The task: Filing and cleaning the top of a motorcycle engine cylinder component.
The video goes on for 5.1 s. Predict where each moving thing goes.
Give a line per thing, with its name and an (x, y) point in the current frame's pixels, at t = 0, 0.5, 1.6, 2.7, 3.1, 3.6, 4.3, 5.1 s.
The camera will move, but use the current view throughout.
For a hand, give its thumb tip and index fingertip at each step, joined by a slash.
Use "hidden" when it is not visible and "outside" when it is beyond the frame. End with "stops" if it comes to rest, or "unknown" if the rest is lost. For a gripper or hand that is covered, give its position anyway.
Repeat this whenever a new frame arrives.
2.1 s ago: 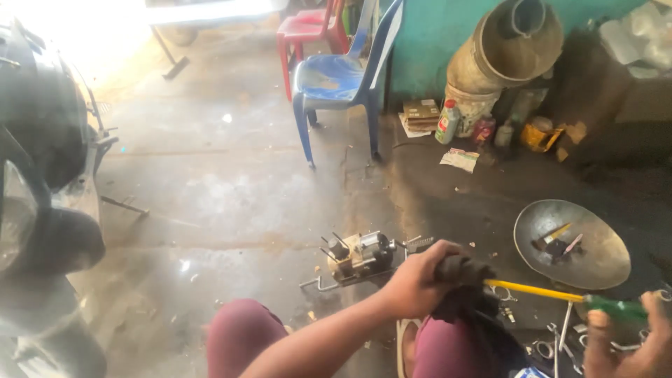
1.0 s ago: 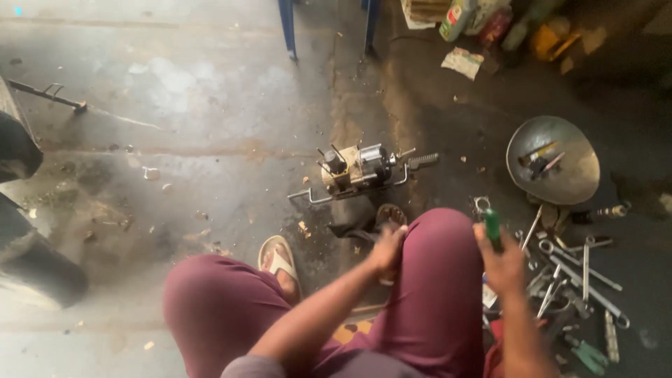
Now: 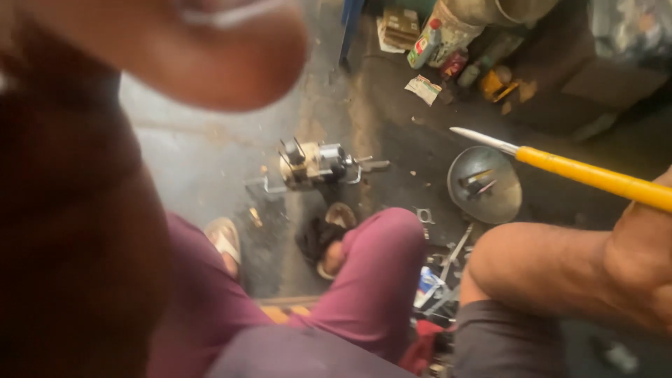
yellow screwdriver with green handle: (509, 209) (576, 196) (358, 149) (331, 150) (334, 157) (334, 158) (326, 152) (323, 150)
left hand: (255, 69)/(266, 65) (228, 73)/(234, 60) (328, 168)/(329, 157) (300, 155)/(277, 143) (298, 160)/(284, 151) stops

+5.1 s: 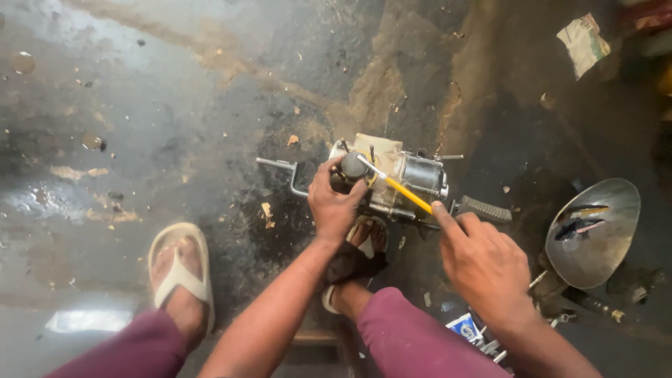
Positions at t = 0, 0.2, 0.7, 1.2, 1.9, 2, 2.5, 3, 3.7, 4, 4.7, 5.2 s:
yellow screwdriver with green handle: (426, 207) (431, 210) (433, 210) (434, 210) (424, 207) (428, 216) (423, 199) (424, 195) (423, 194) (424, 191) (475, 228) (464, 258)
left hand: (363, 180)/(341, 156) (363, 181)/(340, 157) (363, 181)/(339, 158) (361, 183)/(339, 159) (362, 181)/(339, 157) (361, 181)/(339, 158) (362, 179)/(340, 156) (362, 180)/(340, 156) (361, 179)/(339, 156) (363, 181)/(340, 157) (356, 181)/(332, 160) (362, 265)/(349, 245)
right hand: (448, 240)/(438, 205) (452, 240)/(443, 207) (453, 240)/(443, 207) (452, 242)/(443, 206) (446, 240)/(435, 203) (450, 244)/(437, 208) (440, 230)/(432, 200) (441, 218)/(434, 193) (441, 211)/(433, 187) (439, 211)/(432, 189) (476, 242)/(478, 230) (455, 244)/(459, 247)

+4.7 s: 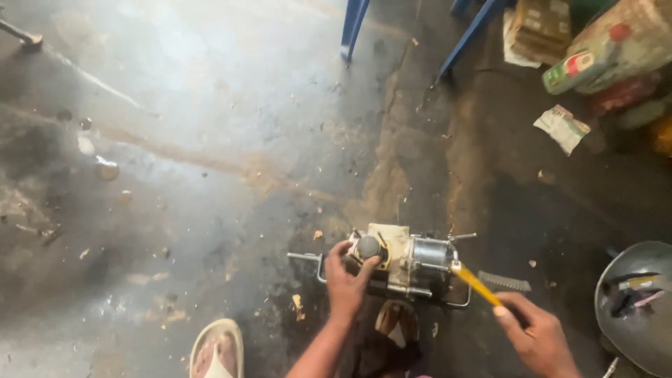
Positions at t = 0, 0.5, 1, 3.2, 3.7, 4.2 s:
yellow screwdriver with green handle: (489, 296) (507, 339) (503, 348) (507, 367) stops
left hand: (370, 259)/(347, 243) (394, 351)/(378, 329) (401, 330)/(388, 325) unknown
right hand: (496, 311)/(495, 298) (493, 324)/(498, 328) (499, 359)/(508, 368) outside outside outside

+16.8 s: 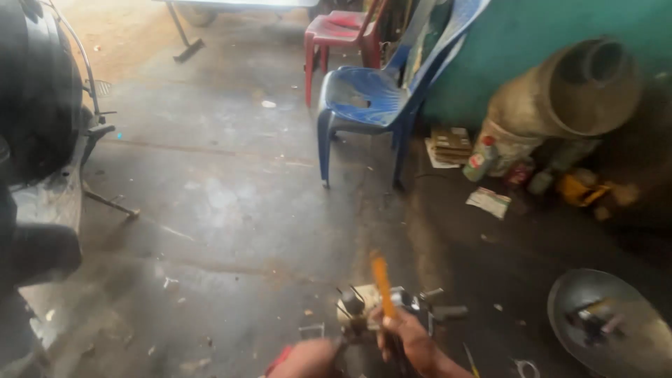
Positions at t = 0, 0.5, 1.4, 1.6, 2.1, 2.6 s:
red rag: (279, 362) outside outside stops
orange and grey hacksaw blade: (384, 292) outside (413, 284) (411, 285) (409, 288) (403, 280)
left hand: outside/(350, 368) outside (360, 308)/(344, 298) stops
right hand: (385, 325)/(376, 329) outside (376, 290)/(380, 286) (374, 291)/(379, 287) (371, 295)/(374, 291) (370, 292)/(372, 288)

